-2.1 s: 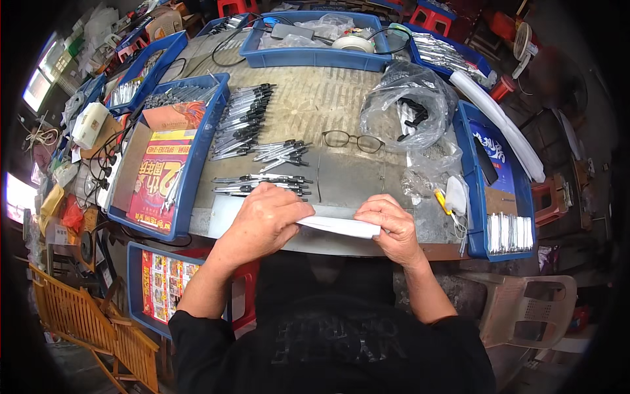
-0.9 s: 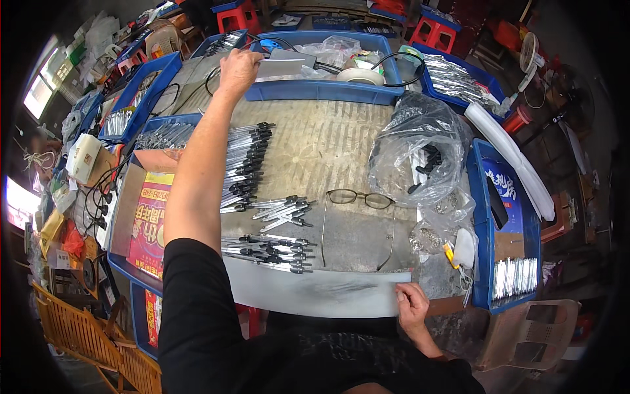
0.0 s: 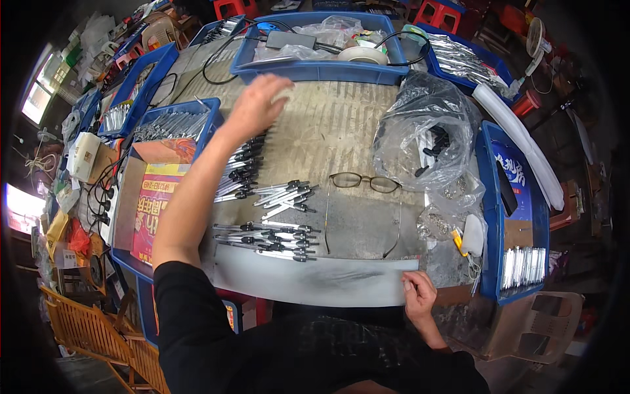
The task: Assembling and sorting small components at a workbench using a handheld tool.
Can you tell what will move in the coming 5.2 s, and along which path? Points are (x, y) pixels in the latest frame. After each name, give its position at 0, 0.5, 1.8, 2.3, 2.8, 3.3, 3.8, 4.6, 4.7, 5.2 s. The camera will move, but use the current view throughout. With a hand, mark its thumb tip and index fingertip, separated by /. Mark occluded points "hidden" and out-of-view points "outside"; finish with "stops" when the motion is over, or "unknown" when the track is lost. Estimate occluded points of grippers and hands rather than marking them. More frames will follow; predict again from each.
thin-framed eyeglasses: (365, 181) (365, 181) (377, 291) (375, 375) outside outside outside outside outside hidden
left hand: (284, 99)/(289, 84) (315, 189)/(330, 181) (331, 267)/(335, 261) (323, 344)/(327, 338) outside outside outside unknown
right hand: (407, 281)/(407, 274) (416, 259)/(416, 251) (428, 287)/(432, 274) (452, 361)/(449, 342) outside outside unknown

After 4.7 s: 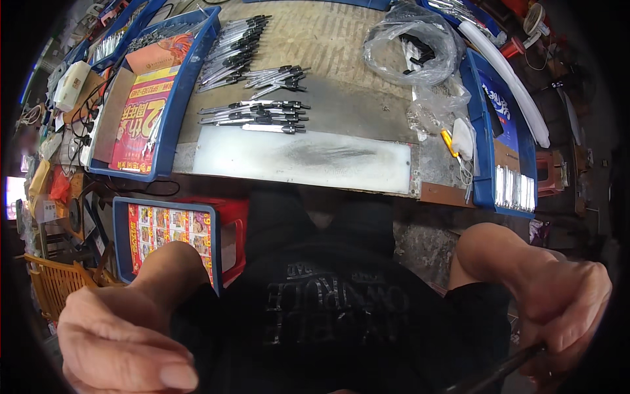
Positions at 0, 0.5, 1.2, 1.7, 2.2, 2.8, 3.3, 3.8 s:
left hand: outside (116, 387)/(118, 379) unknown

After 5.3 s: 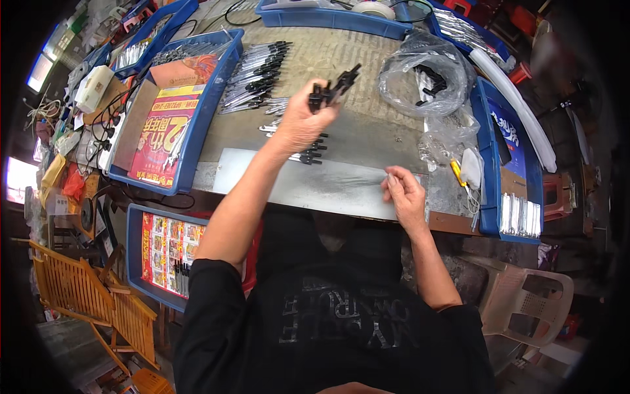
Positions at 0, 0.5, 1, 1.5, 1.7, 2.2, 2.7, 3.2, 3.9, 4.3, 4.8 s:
bunch of black-and-clear pens: (328, 96) (373, 112) (366, 125) (366, 128) (369, 128) (364, 125) (370, 127) (367, 128) (354, 119) (233, 189) (148, 253)
left hand: (339, 109)/(331, 102) (380, 121)/(376, 114) (377, 129)/(371, 113) (380, 134)/(373, 115) (381, 135)/(375, 116) (381, 132)/(372, 112) (384, 143)/(376, 114) (385, 141)/(376, 111) (377, 126)/(369, 118) (289, 176)/(281, 164) (167, 244)/(160, 239)
right hand: (390, 177)/(388, 168) (376, 115)/(381, 96) (371, 125)/(371, 107) (374, 127)/(373, 109) (381, 125)/(381, 107) (366, 130)/(369, 121) (391, 120)/(391, 114) (380, 127)/(381, 121) (390, 145)/(387, 138) (394, 155)/(390, 150) (399, 150)/(394, 145)

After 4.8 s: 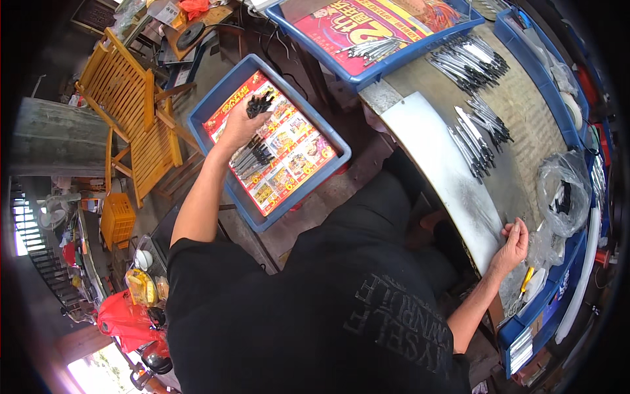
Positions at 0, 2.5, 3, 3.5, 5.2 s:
bunch of black-and-clear pens: (258, 107) (247, 143) (246, 144) (241, 137) (241, 141)
left hand: (273, 114)/(268, 105) (243, 149)/(238, 140) (239, 145)/(237, 139) (237, 133)/(235, 126) (232, 134)/(234, 131)

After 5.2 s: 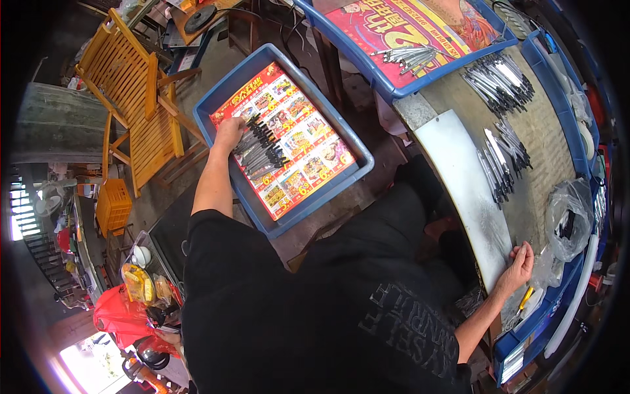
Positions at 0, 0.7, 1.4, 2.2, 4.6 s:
bunch of black-and-clear pens: (250, 136) (250, 135) (250, 135) (267, 141) (267, 141)
left hand: (240, 128)/(242, 124) (239, 127)/(244, 120) (238, 130)/(244, 120) (427, 177)/(443, 161) (486, 168)/(497, 164)

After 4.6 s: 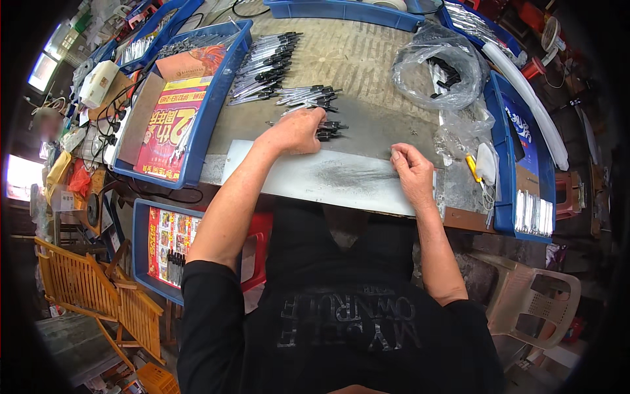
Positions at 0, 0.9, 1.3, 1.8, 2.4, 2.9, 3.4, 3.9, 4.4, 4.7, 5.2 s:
bunch of black-and-clear pens: (317, 129) (321, 109) (322, 86) (318, 99) (321, 110) (323, 107) (324, 111) (323, 112) (324, 112) (296, 109) (183, 224)
left hand: (310, 137)/(319, 122) (318, 123)/(320, 110) (339, 94)/(331, 92) (338, 105)/(330, 100) (342, 119)/(337, 102) (343, 114)/(337, 95) (346, 122)/(336, 91) (346, 118)/(338, 104) (345, 116)/(338, 105) (318, 102)/(312, 98) (202, 222)/(198, 212)

